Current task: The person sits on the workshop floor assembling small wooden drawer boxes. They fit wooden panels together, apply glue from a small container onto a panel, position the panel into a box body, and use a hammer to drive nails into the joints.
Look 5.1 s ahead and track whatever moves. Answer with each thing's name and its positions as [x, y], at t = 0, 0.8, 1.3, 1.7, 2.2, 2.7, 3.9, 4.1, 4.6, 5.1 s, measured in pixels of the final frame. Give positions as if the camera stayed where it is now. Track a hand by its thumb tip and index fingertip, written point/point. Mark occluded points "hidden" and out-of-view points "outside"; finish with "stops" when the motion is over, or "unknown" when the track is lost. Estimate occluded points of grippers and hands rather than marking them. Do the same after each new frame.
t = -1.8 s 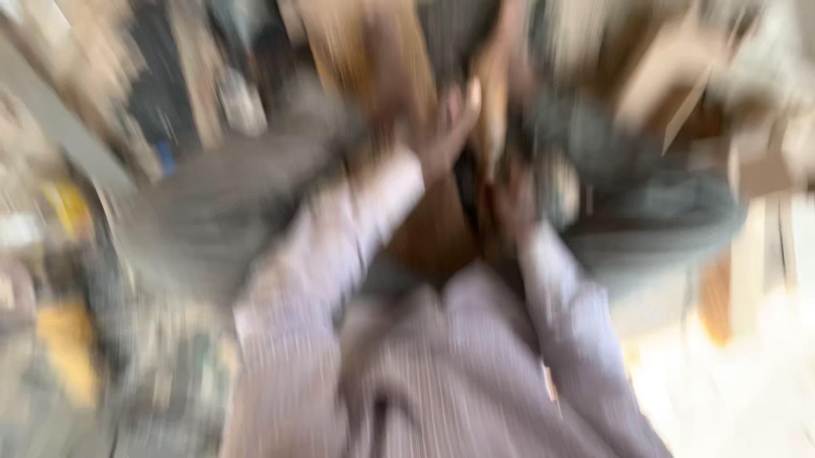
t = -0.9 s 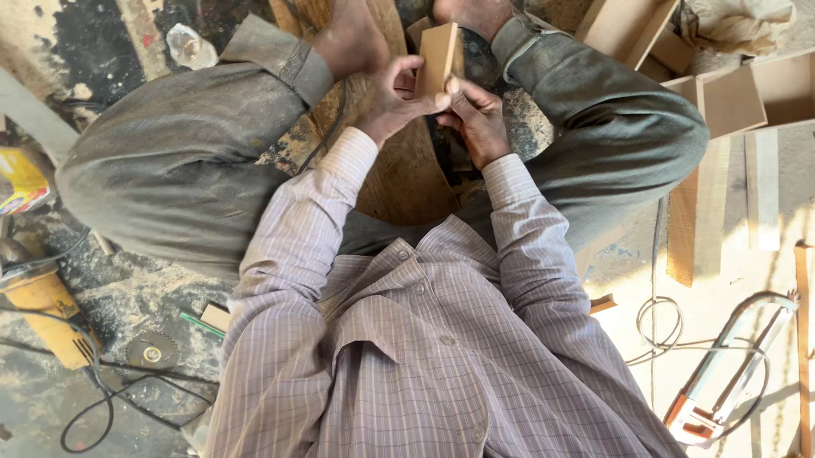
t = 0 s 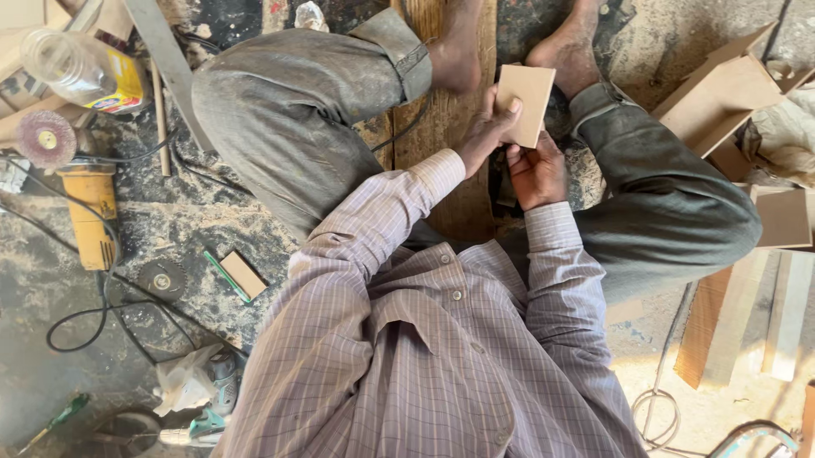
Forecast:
small rectangular wooden panel: [523, 104] [519, 100] [521, 100] [522, 101] [519, 97] [540, 117] [531, 136] [529, 131] [522, 132] [519, 126]
left hand: [519, 98]/[516, 82] [513, 98]/[518, 85] [512, 100]/[518, 95] [512, 102]/[519, 95] [510, 97]/[511, 87] [531, 119]/[531, 90] [531, 126]/[540, 96] [527, 120]/[535, 94] [519, 119]/[523, 96] [515, 114]/[517, 90]
right hand: [545, 127]/[533, 117] [538, 138]/[538, 118] [519, 143]/[535, 139] [522, 142]/[544, 138] [520, 141]/[538, 142] [570, 133]/[548, 129] [539, 159]/[571, 103] [536, 152]/[574, 97] [517, 165]/[574, 101] [522, 158]/[576, 101]

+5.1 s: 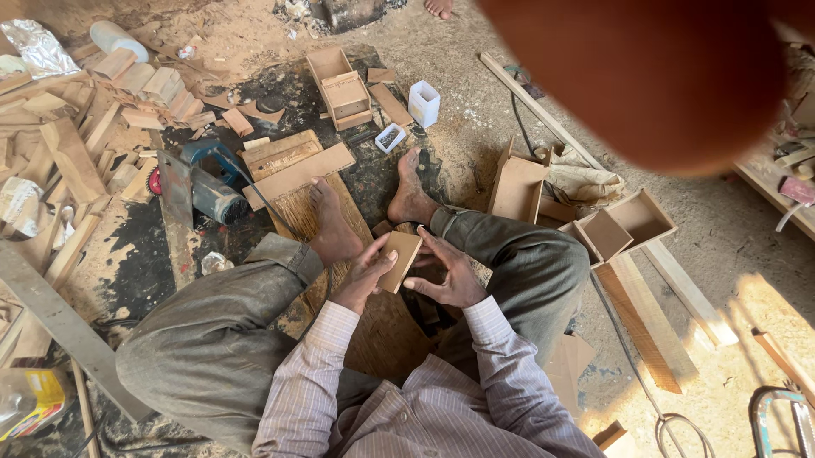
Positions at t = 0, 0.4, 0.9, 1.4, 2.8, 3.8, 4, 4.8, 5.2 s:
left hand: [393, 254]/[389, 237] [394, 256]/[388, 239] [395, 256]/[389, 236] [395, 255]/[390, 235] [401, 252]/[395, 235] [409, 257]/[402, 235] [410, 256]/[403, 236] [415, 262]/[408, 236] [416, 278]/[409, 232]
right hand: [409, 281]/[420, 228] [414, 267]/[420, 232] [408, 275]/[419, 233] [410, 281]/[423, 233] [415, 265]/[421, 232] [420, 256]/[416, 230] [410, 276]/[414, 227] [422, 255]/[417, 230] [432, 246]/[419, 230]

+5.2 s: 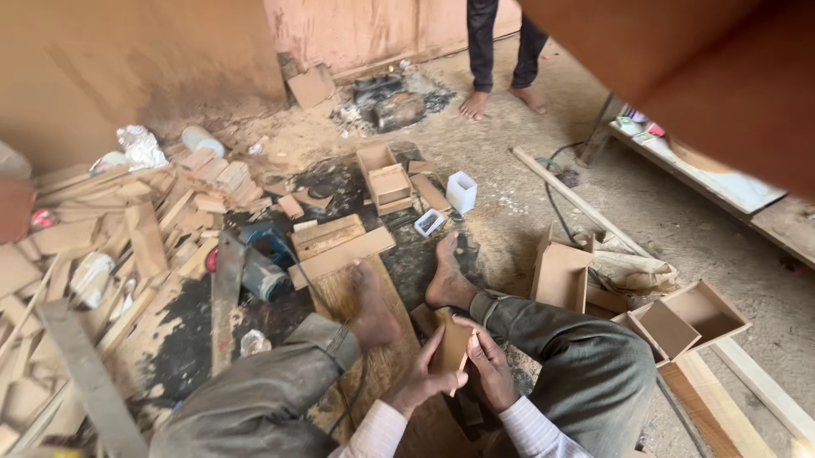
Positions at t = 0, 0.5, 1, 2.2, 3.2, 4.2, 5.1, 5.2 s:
small rectangular wooden panel: [451, 354] [452, 351] [452, 354] [451, 350] [452, 345] [493, 359] [482, 341] [481, 335]
left hand: [457, 375]/[448, 323] [464, 387]/[446, 325] [468, 379]/[444, 321] [467, 378]/[442, 327] [468, 372]/[445, 317] [518, 396]/[476, 323] [505, 372]/[464, 310] [503, 364]/[465, 307]
right hand: [474, 340]/[459, 322] [477, 336]/[457, 320] [475, 336]/[458, 318] [474, 336]/[455, 316] [483, 335]/[465, 310] [528, 357]/[498, 324] [519, 338]/[492, 314] [524, 336]/[499, 312]

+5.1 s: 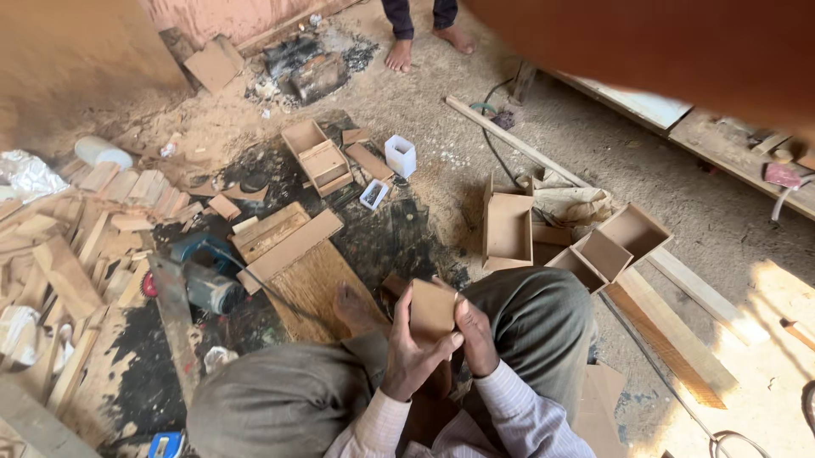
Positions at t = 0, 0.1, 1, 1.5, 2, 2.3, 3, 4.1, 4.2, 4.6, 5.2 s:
small rectangular wooden panel: [432, 312] [430, 306] [409, 293] [396, 286] [394, 288] [390, 288] [386, 290] [348, 267] [344, 270] [344, 310] [341, 339]
two-compartment wooden box body: [508, 226] [508, 226] [508, 226] [508, 226] [508, 226] [508, 226] [508, 226] [487, 159] [488, 188] [445, 323] [409, 318]
left hand: [456, 337]/[411, 285] [453, 331]/[411, 282] [409, 294]/[403, 278] [392, 292]/[384, 273] [390, 294]/[380, 275] [391, 299]/[374, 275] [393, 305]/[363, 277] [337, 278]/[328, 266] [329, 280]/[315, 267] [323, 319]/[317, 307] [329, 350]/[327, 343]
right hand: [464, 302]/[439, 282] [469, 299]/[445, 278] [546, 317]/[546, 289] [509, 309]/[515, 285] [508, 309]/[515, 287] [544, 302]/[546, 280] [539, 283]/[532, 282] [561, 179]/[565, 184] [556, 171]/[558, 184] [448, 254]/[449, 251] [419, 258]/[427, 265]

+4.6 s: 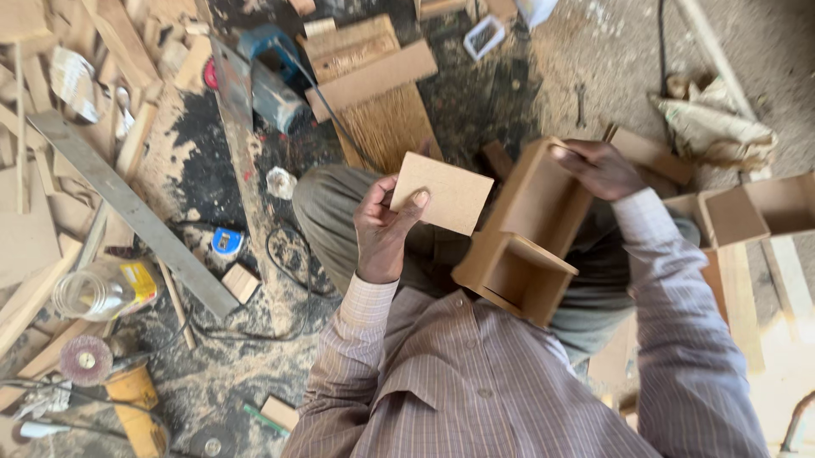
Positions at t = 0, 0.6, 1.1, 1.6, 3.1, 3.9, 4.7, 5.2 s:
small rectangular wooden panel: [442, 193] [423, 216] [451, 270] [474, 270] [465, 257] [458, 250] [455, 250] [463, 232]
two-compartment wooden box body: [528, 232] [488, 210] [486, 206] [482, 205] [491, 201] [490, 199] [488, 201] [491, 185]
left hand: [418, 196]/[412, 178] [410, 224]/[406, 214] [436, 273]/[442, 267] [464, 277]/[471, 276] [471, 268]/[463, 254] [483, 289]/[463, 259] [481, 284]/[458, 258] [487, 266]/[467, 242]
right hand: [558, 154]/[556, 148] [519, 145]/[522, 154] [518, 144]/[534, 139] [506, 170]/[514, 168] [508, 271]/[488, 236] [499, 268]/[486, 236] [493, 263]/[483, 231] [500, 237]/[494, 216]

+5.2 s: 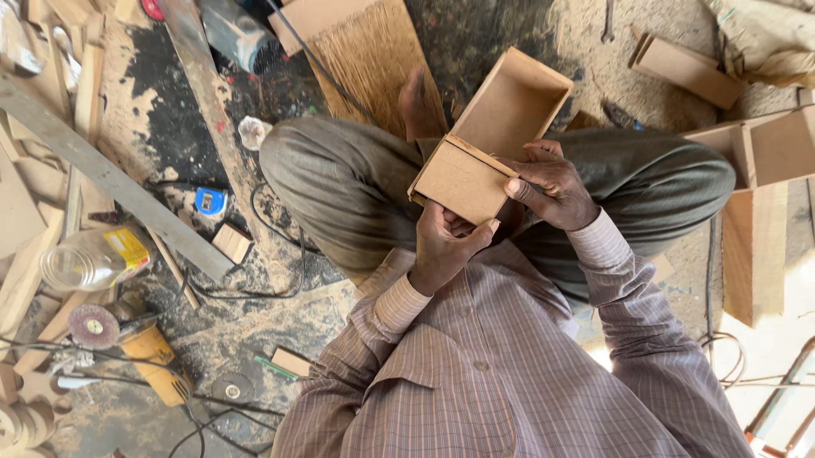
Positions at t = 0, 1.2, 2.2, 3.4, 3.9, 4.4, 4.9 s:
small rectangular wooden panel: [463, 183] [509, 16] [491, 9] [491, 8] [494, 12] [498, 17] [353, 37]
two-compartment wooden box body: [494, 130] [551, 7] outside [546, 5] [547, 3] [549, 8] [536, 5]
left hand: [491, 223]/[469, 193] [507, 58]/[505, 22] [487, 39]/[462, 5] [496, 39]/[463, 3] [489, 8]/[485, 27] [490, 13]/[482, 27] [340, 62]/[349, 60]
right hand: [507, 187]/[500, 161] [533, 40]/[536, 42] [512, 29]/[519, 15] [509, 34]/[516, 29] [508, 41]/[518, 28] [509, 52]/[518, 22] [516, 40]/[537, 18]

